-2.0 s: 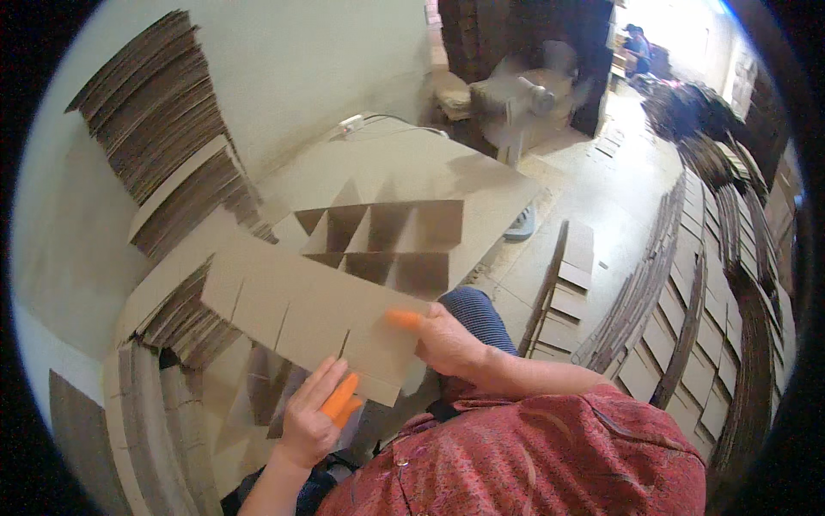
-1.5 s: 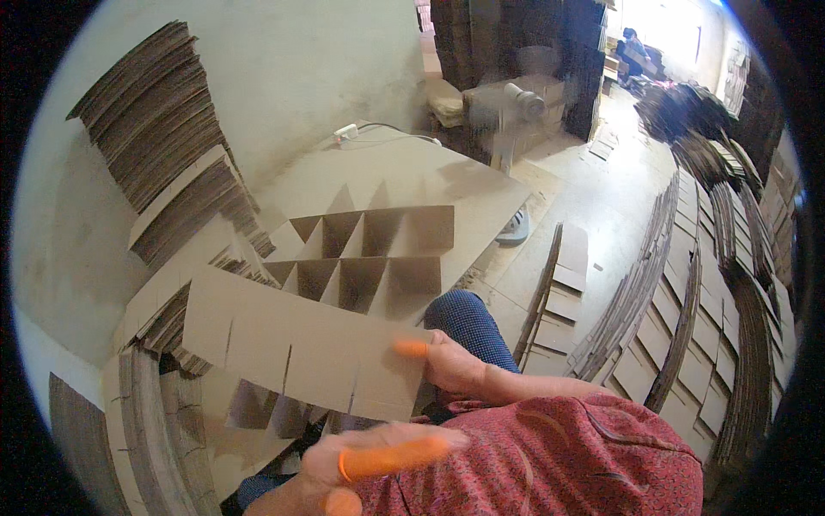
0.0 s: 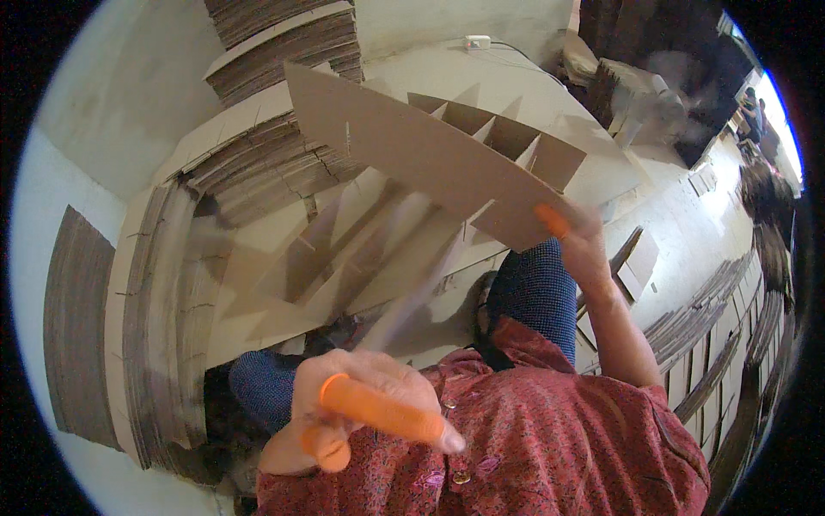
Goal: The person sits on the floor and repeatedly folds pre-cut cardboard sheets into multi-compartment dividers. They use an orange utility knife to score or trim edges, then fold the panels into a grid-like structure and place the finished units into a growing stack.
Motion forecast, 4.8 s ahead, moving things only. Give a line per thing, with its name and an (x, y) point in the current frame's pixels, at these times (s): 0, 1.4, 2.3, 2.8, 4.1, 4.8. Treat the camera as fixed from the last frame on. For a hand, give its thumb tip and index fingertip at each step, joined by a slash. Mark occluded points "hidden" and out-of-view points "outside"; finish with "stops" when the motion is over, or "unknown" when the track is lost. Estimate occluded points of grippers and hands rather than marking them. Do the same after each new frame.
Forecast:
cardboard divider grid: (406, 206) (406, 206) (406, 206) (406, 206) (422, 181) (361, 244)
short slotted cardboard strip: (425, 155) (416, 189) (419, 199) (411, 199) (436, 187) (439, 182)
short slotted cardboard strip: (232, 126) (232, 126) (232, 126) (232, 126) (257, 119) (245, 118)
left hand: (313, 470)/(425, 431) (373, 280)/(373, 254) (426, 276)/(416, 257) (381, 246)/(382, 232) (281, 136)/(270, 112) (249, 124)/(254, 116)
right hand: (541, 214)/(535, 202) (515, 227)/(510, 218) (508, 243)/(506, 216) (509, 242)/(481, 203) (509, 225)/(481, 190) (473, 219)/(474, 178)

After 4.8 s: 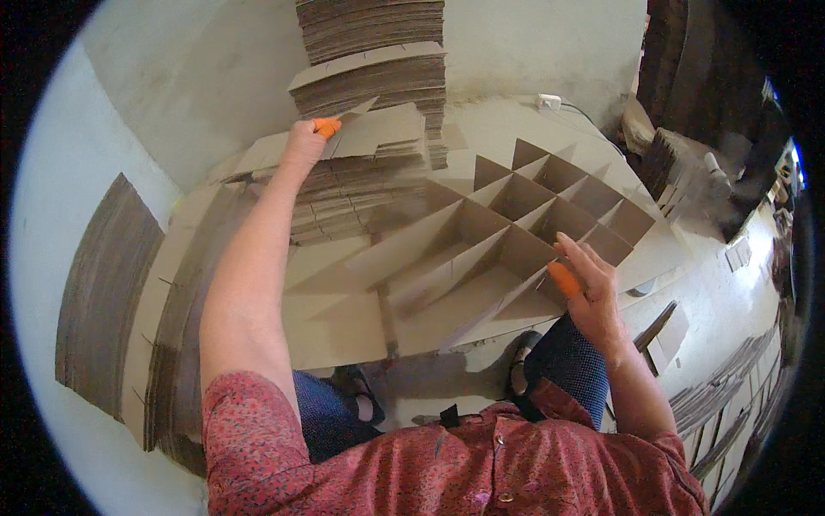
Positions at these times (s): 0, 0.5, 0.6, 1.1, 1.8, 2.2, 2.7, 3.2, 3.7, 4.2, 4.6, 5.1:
cardboard divider grid: (509, 232) (509, 232) (509, 232) (509, 232) (509, 232) (548, 247) (654, 256) (715, 340) (657, 370) (646, 374) stops
short slotted cardboard strip: (338, 124) (463, 203) (463, 212) (445, 272) (461, 277) hidden hidden hidden hidden hidden hidden hidden
left hand: (334, 132)/(339, 126) (417, 226)/(408, 194) (367, 189)/(355, 169) (375, 219)/(372, 213) (360, 242)/(388, 242) (486, 280)/(506, 270) (464, 310)/(472, 301) (464, 315)/(470, 305) stops
right hand: (554, 272)/(561, 232) (567, 265)/(560, 252) (566, 279)/(560, 265) (527, 323)/(525, 311) (578, 270)/(598, 245) (517, 303)/(537, 269) (654, 311)/(679, 274) (682, 369)/(701, 354) (635, 378)/(640, 376) (593, 371)/(599, 373) (568, 400)/(575, 399) (612, 418)/(627, 424)

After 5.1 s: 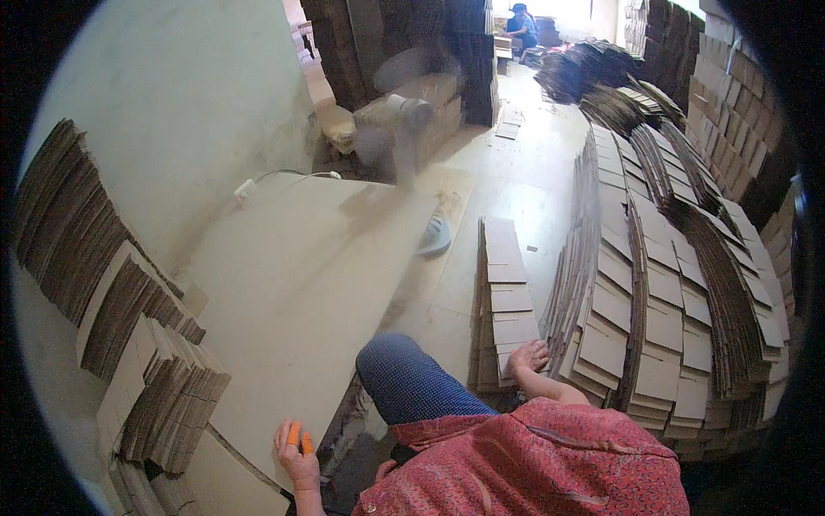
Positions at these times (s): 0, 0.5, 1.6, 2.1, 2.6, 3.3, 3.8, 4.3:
cardboard divider grid: (511, 294) (509, 301) (507, 295) (517, 289) (489, 295) stops
short slotted cardboard strip: (126, 381) (126, 381) (126, 381) (126, 381) (126, 381) (122, 381) (246, 406) (272, 400)
left hand: (306, 434)/(297, 424) (304, 436)/(297, 425) (303, 434)/(295, 425) (304, 433)/(297, 424) (293, 441)/(287, 431) (131, 385)/(127, 372) (258, 487)/(231, 469) outside
right hand: (521, 350)/(538, 339) (530, 351)/(539, 342) (533, 332)/(536, 326) (537, 326)/(540, 326) (444, 331)/(444, 321) (377, 372)/(367, 366) (310, 403)/(303, 400) (334, 408)/(336, 408)

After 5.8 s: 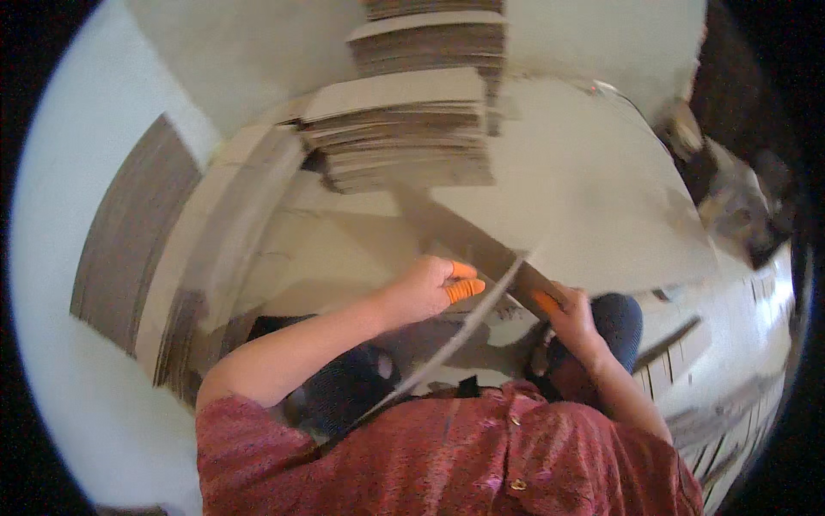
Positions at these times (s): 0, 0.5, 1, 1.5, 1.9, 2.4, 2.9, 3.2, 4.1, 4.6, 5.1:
short slotted cardboard strip: (480, 248) (460, 241) (506, 242) (496, 263) (515, 249) (513, 226) (520, 233) (512, 238) (509, 246) (516, 253) (584, 199)
long slotted cardboard strip: (445, 348) (475, 332) (494, 350) (475, 364) (510, 359) (491, 362) (506, 358) (498, 363) (493, 362) (487, 362) (517, 308)
long slotted cardboard strip: (193, 232) (191, 229) (273, 288) (370, 275) (346, 303) (438, 334) (455, 338) (449, 340) (467, 333) (471, 324) (519, 275)
long slotted cardboard strip: hidden hidden hidden hidden hidden (382, 271) (382, 271) (382, 271) (337, 296) (420, 302) (515, 253)
left hand: (469, 287)/(462, 273) (237, 192)/(221, 192) (339, 271)/(338, 266) (359, 297)/(348, 290) (360, 257)/(353, 255) (478, 267)/(466, 266) (493, 281)/(484, 282) (497, 286)/(492, 286) (366, 237)/(360, 239) (468, 237)/(458, 241) (471, 121)/(457, 84)
right hand: (534, 296)/(536, 281) (511, 270)/(510, 247) (550, 290)/(542, 262) (528, 310)/(521, 274) (554, 311)/(550, 274) (573, 299)/(565, 257) (580, 289)/(567, 253) (582, 295)/(561, 257) (571, 303)/(558, 268) (574, 295)/(561, 262) (620, 228)/(608, 204)

